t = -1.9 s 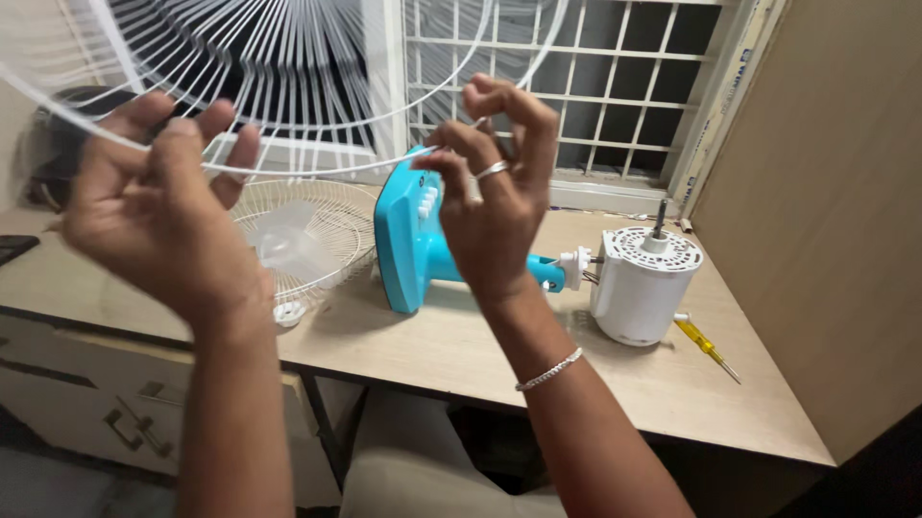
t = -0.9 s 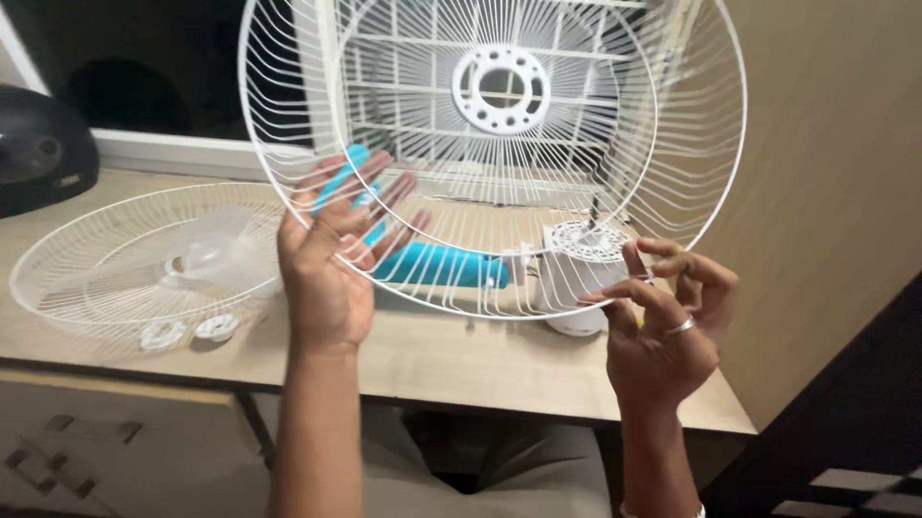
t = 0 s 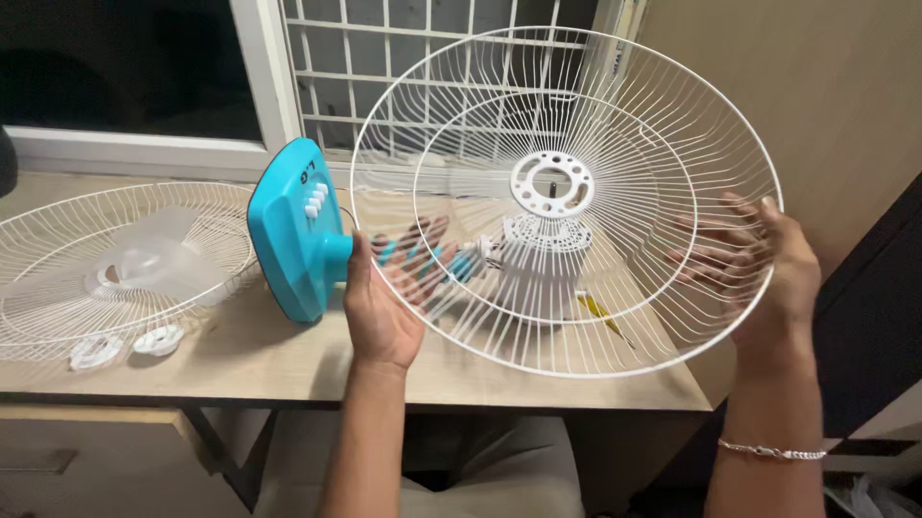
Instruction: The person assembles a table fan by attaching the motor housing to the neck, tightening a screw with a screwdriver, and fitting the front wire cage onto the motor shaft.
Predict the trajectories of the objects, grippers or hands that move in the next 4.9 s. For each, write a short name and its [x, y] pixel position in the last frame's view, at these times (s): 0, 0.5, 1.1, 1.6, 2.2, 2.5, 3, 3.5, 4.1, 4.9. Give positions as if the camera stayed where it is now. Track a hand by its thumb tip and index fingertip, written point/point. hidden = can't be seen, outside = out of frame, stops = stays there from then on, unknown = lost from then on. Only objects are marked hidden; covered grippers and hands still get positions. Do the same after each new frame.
white wire fan cage with perforated hub: [559, 194] [563, 199] [565, 199] [557, 202] [557, 210] [558, 222] stops
left hand: [353, 236]/[414, 221] [423, 251]/[408, 209] [400, 245]/[401, 216] [388, 249]/[403, 228] [401, 250]/[409, 222] [410, 251]/[415, 228] [403, 253]/[412, 242] [406, 254]/[415, 240] [410, 253]/[418, 233] [414, 250]/[416, 237]
right hand: [772, 205]/[722, 197] [731, 236]/[703, 232] [747, 238]/[733, 233] [745, 223]/[724, 225] [721, 239]/[731, 229] [707, 246]/[741, 246] [702, 245]/[759, 250] [708, 239]/[762, 251] [734, 260]/[753, 265] [725, 292]/[731, 315]

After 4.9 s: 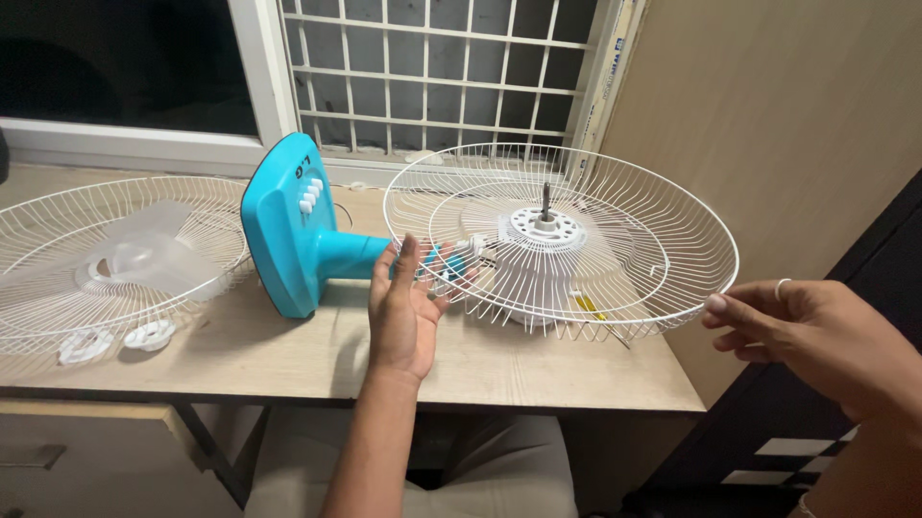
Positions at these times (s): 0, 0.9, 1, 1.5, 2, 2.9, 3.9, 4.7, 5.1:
white plastic ring lock nut: [85, 347] [85, 347] [85, 347] [85, 347] [85, 347] [85, 347] [90, 346] [96, 371] [101, 356]
left hand: [409, 248]/[410, 236] [407, 244]/[395, 226] [410, 243]/[398, 227] [434, 257]/[403, 243] [430, 255]/[402, 245] [381, 312]/[368, 306] [110, 368]/[79, 354] [120, 366]/[104, 368] [107, 356]/[90, 370]
right hand: [714, 294]/[719, 318] [714, 294]/[720, 306] [715, 295]/[722, 305] [718, 280]/[729, 288] [717, 290]/[726, 294] [462, 391]/[456, 383] [237, 381]/[232, 362] [306, 367]/[303, 363] [322, 371]/[317, 367]

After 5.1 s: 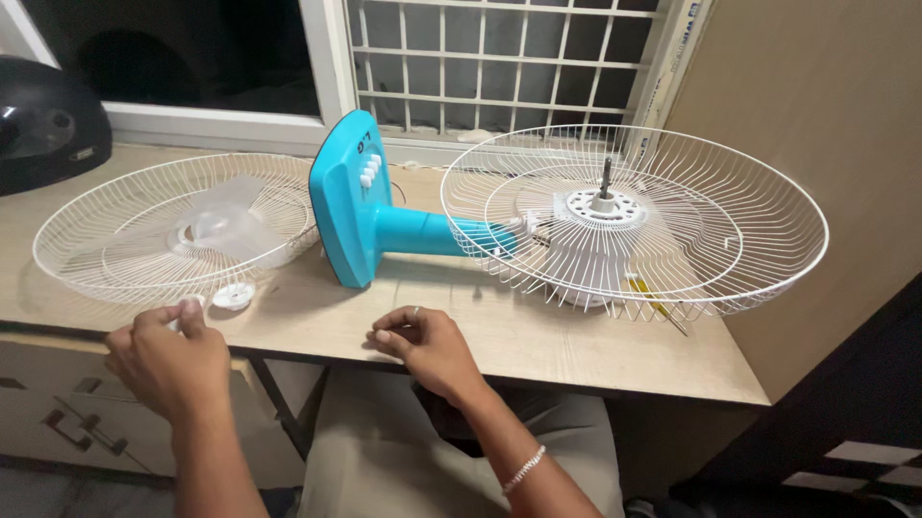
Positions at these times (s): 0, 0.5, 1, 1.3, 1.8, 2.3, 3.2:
white plastic ring lock nut: [187, 309] [440, 244] [636, 166] [652, 136] [628, 138] [613, 180] [609, 204]
left hand: [191, 311]/[178, 322] [424, 260]/[432, 259] [612, 171]/[596, 165] [625, 166]/[632, 120] [620, 123]/[598, 137] [604, 156]/[586, 166] [602, 181]/[594, 178]
right hand: [378, 333]/[373, 329] [466, 329]/[488, 262] [619, 199]/[623, 143] [655, 168]/[651, 113] [633, 132]/[628, 119] [621, 168]/[614, 160] [607, 219]/[605, 197]

